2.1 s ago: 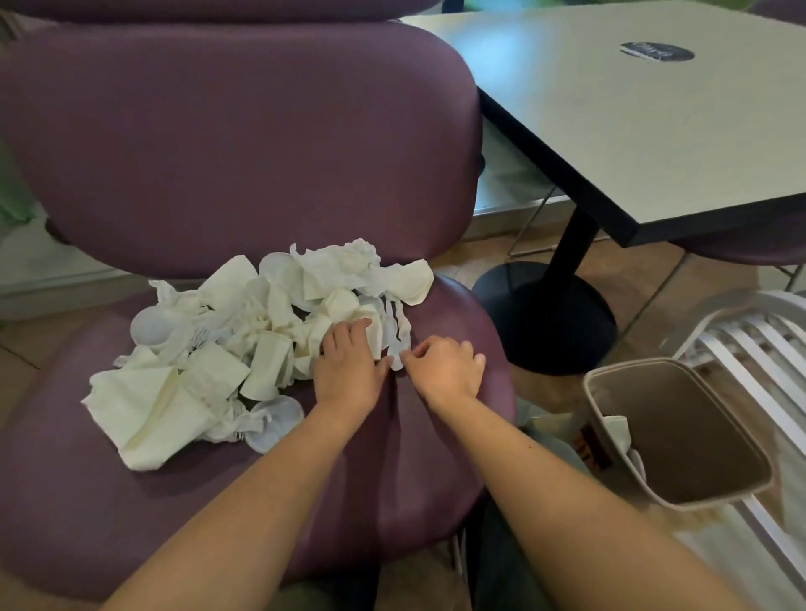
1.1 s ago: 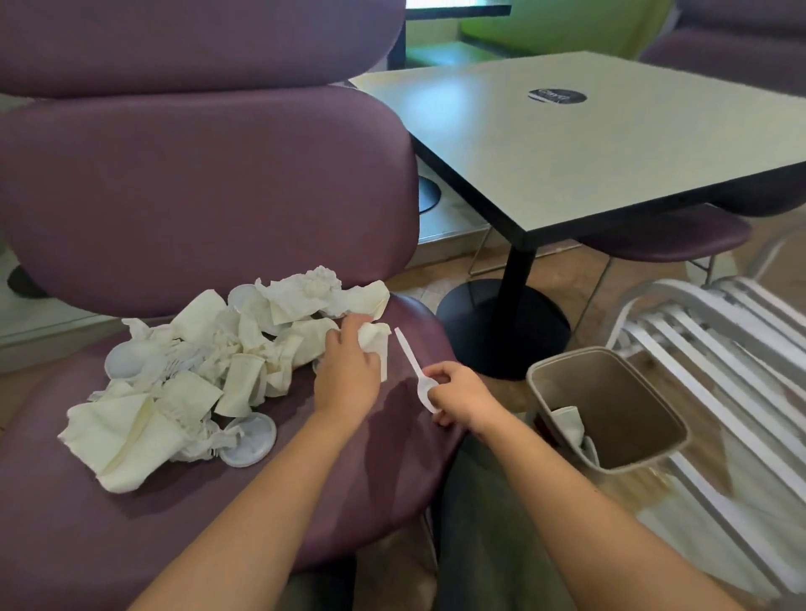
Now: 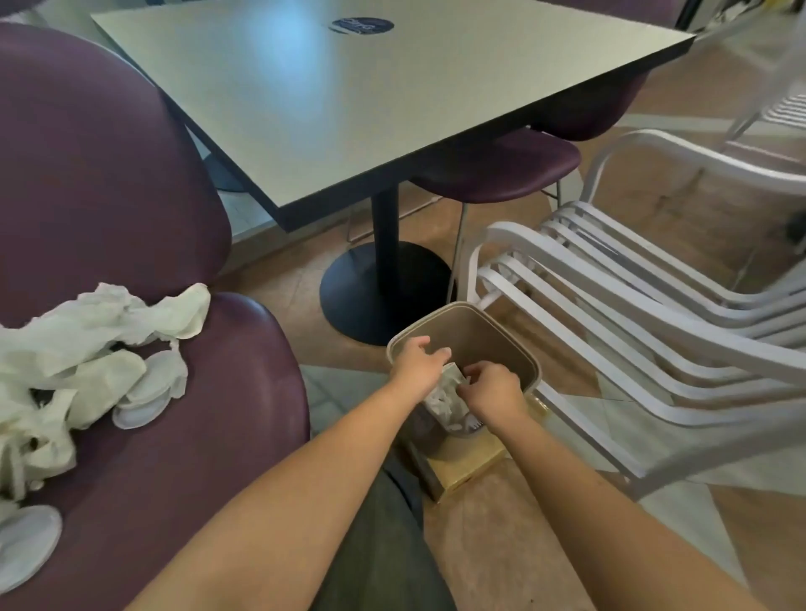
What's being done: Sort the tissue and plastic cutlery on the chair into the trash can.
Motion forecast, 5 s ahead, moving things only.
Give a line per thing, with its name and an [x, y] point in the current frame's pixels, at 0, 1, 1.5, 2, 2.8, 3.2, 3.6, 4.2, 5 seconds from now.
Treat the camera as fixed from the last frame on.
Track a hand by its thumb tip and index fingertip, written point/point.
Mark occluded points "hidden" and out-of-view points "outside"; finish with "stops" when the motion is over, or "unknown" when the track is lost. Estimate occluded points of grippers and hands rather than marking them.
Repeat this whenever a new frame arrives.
small crumpled tissue: outside outside outside outside outside outside outside outside [209, 410]
round plastic lid: [21, 546] [21, 546] [21, 546] [21, 546] [21, 546] [21, 546] [21, 546] [36, 533] [252, 376]
left hand: [449, 347]/[428, 337] [28, 510]/[48, 478] outside outside outside outside outside outside [201, 416]/[197, 402]
right hand: [457, 385]/[462, 372] [133, 480]/[119, 479] [36, 558]/[19, 551] outside outside outside outside outside/[66, 482] [259, 374]/[252, 381]

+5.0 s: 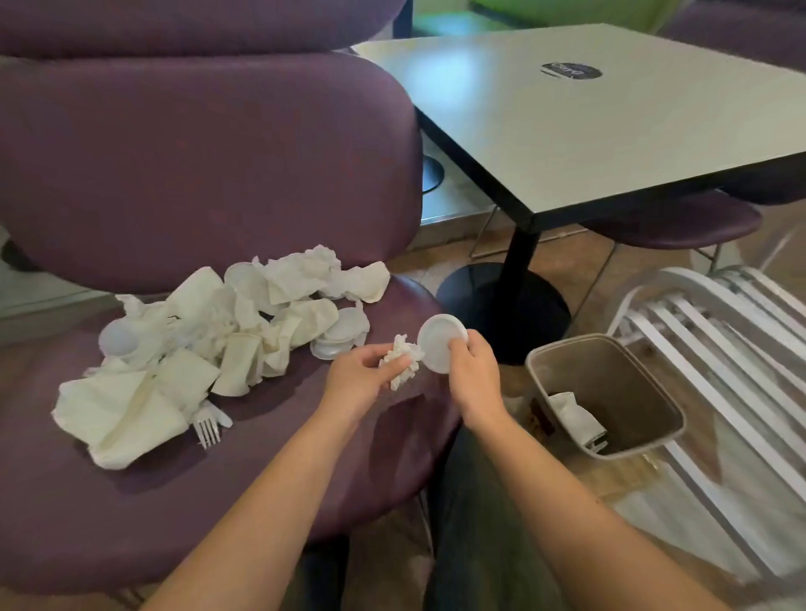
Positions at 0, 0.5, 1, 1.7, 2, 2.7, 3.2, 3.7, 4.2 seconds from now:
small crumpled tissue: [402, 359] [580, 365] hidden hidden hidden hidden hidden hidden hidden
round plastic lid: [442, 343] [604, 364] hidden hidden hidden hidden hidden hidden hidden
flattened paper cup: [237, 363] [237, 363] [237, 363] [237, 363] [246, 347] [250, 320] [391, 316] [425, 317] [492, 315]
crumpled paper cup: [275, 346] [275, 346] [275, 346] [279, 344] [281, 344] [312, 351] [444, 335] [464, 347] [531, 339]
small tissue scrap: hidden hidden hidden hidden hidden hidden [416, 327] [409, 335] [403, 342]
left hand: [409, 360]/[404, 349] [587, 367]/[575, 354] [585, 350]/[569, 344] [290, 343]/[296, 327] [261, 354]/[231, 337] [229, 320]/[220, 295] [381, 312]/[369, 275] [410, 312]/[398, 272] [474, 315]/[465, 279]
right hand: [454, 341]/[443, 346] [612, 366]/[620, 362] [592, 383]/[597, 367] [361, 350]/[353, 346] [289, 346]/[298, 353] [304, 340]/[322, 343] [442, 340]/[452, 333] [469, 344]/[474, 340] [532, 339]/[540, 334]

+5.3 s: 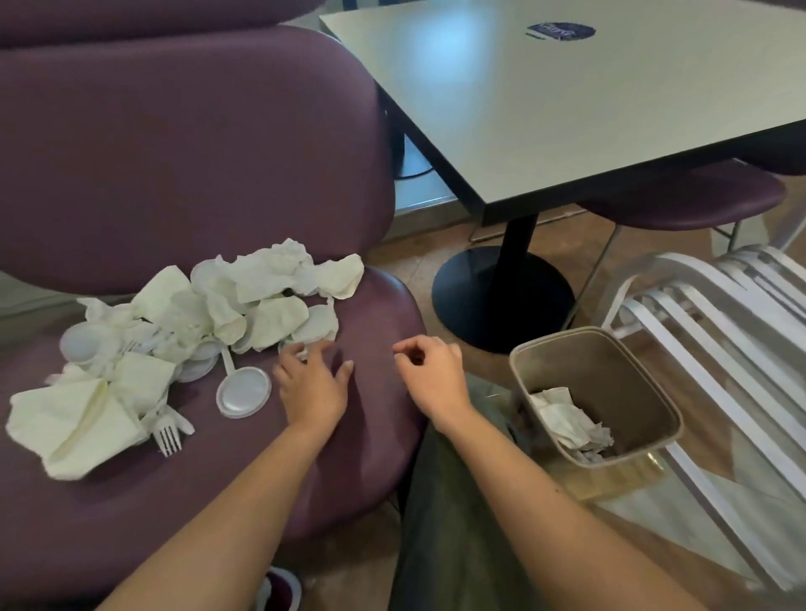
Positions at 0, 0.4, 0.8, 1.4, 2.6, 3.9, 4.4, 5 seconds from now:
small tissue scrap: [302, 354] [355, 371] [442, 361] hidden hidden hidden hidden hidden
round plastic lid: [243, 392] [243, 392] [243, 392] [243, 392] [245, 386] [552, 367] hidden hidden
round plastic lid: [315, 324] [315, 324] [315, 324] [315, 324] [310, 324] [585, 376] hidden hidden
left hand: [348, 364]/[327, 345] [363, 360]/[348, 331] [440, 362]/[447, 350] [497, 347]/[509, 336] [256, 397]/[213, 365] [552, 359]/[546, 337] [483, 311]/[481, 299] [292, 289]/[298, 283]
right hand: [400, 353]/[392, 348] [366, 375]/[370, 340] [454, 355]/[451, 339] [552, 385]/[545, 375] [309, 321]/[337, 302] [592, 372]/[598, 368] [496, 339]/[497, 322] [343, 304]/[339, 296]

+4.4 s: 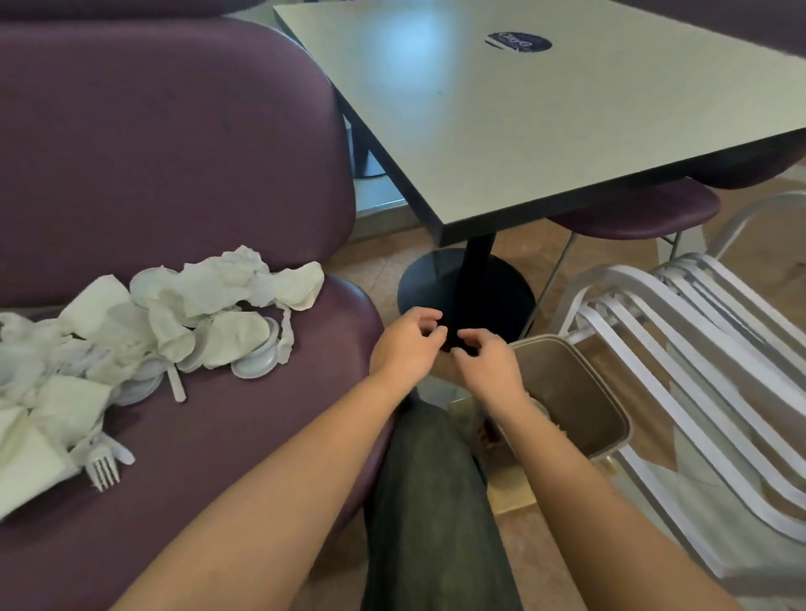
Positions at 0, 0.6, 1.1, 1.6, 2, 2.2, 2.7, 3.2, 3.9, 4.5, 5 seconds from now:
large crumpled tissue: [224, 281] [224, 281] [220, 278] [192, 277] [184, 335] [162, 350] [204, 388] [183, 387] [192, 398] [180, 386] [87, 390]
left hand: [443, 324]/[441, 311] [243, 302]/[250, 295] [217, 302]/[203, 267] [158, 267]/[166, 269] [157, 301]/[164, 301] [130, 326]/[102, 319] [193, 366]/[224, 369] [195, 357]/[205, 370] [190, 372]/[209, 365] [152, 356]/[200, 365] [44, 370]/[77, 367]
right hand: [456, 351]/[458, 334] [299, 318]/[295, 309] [247, 285]/[236, 262] [227, 273]/[229, 273] [189, 324]/[178, 319] [131, 382]/[146, 352] [198, 385]/[221, 377] [284, 354]/[277, 339] [170, 416]/[174, 390] [193, 386]/[175, 376] [116, 368]/[92, 360]

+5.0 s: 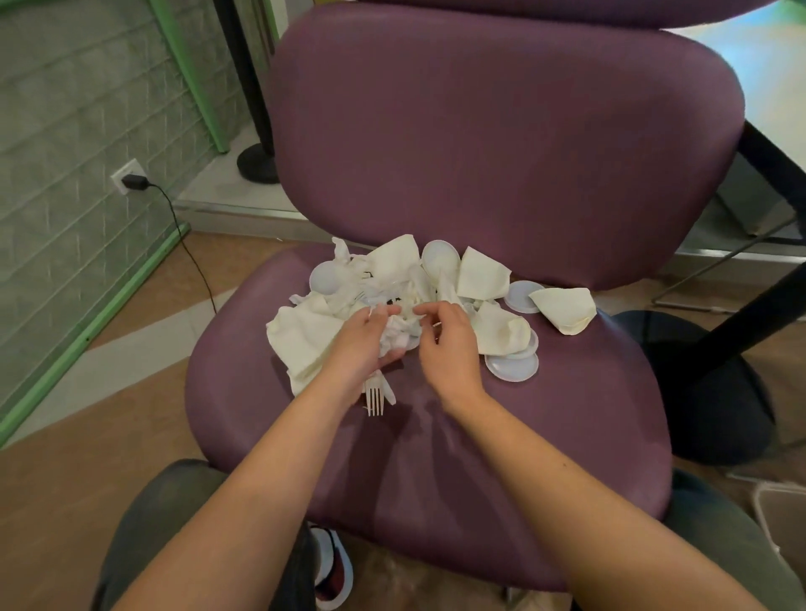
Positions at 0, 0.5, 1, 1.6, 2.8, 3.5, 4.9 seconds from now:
large crumpled tissue: [399, 331] [356, 319] [423, 332] [450, 325] outside outside hidden
left hand: [386, 304]/[399, 310] [362, 304]/[368, 304] [408, 285]/[424, 306] [444, 300]/[468, 318] outside outside [445, 369]/[452, 345]
right hand: [430, 325]/[415, 310] [414, 306]/[415, 303] [447, 301]/[446, 299] [445, 343]/[437, 348] outside outside [529, 378]/[536, 370]

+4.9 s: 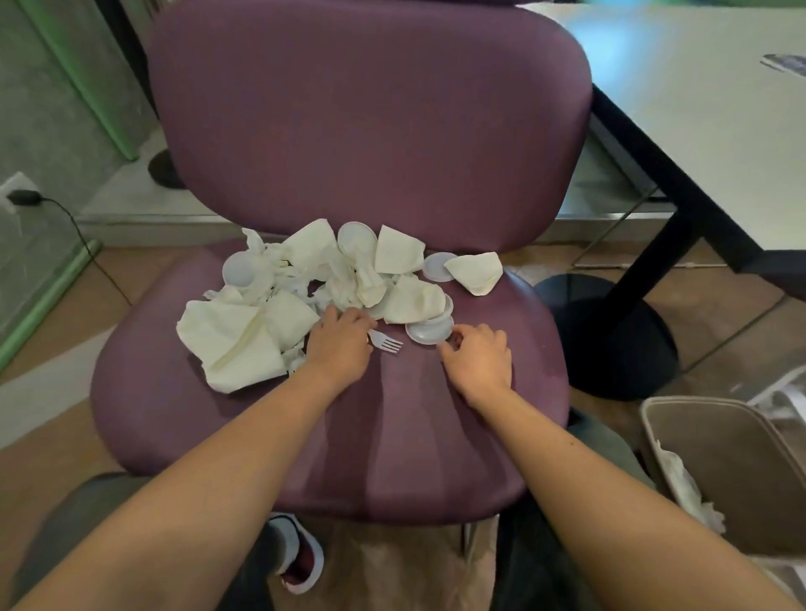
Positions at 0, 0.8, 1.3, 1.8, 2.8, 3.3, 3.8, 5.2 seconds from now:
white plastic fork: [375, 338] [385, 304] [549, 353] [704, 429] hidden hidden hidden hidden
round plastic lid: [429, 330] [458, 329] [596, 358] [752, 437] hidden hidden hidden hidden
squashed paper cup: [413, 300] [413, 300] [413, 300] [413, 300] [413, 300] [428, 300] [425, 299] [742, 450]
round plastic lid: [442, 309] [442, 309] [442, 309] [442, 309] [442, 309] [442, 309] [439, 317] [773, 473]
left hand: [369, 342]/[375, 319] [396, 300]/[391, 297] [564, 340]/[560, 325] [718, 418]/[695, 392] [551, 320]/[555, 325] [431, 318]/[416, 288] [429, 313]/[426, 278] [721, 482]/[752, 449]
right hand: [445, 337]/[453, 330] [457, 339]/[482, 317] [611, 360]/[624, 354] [770, 437]/[770, 437] [585, 354]/[577, 345] [482, 327]/[479, 325] [459, 306]/[464, 310] [791, 468]/[793, 474]

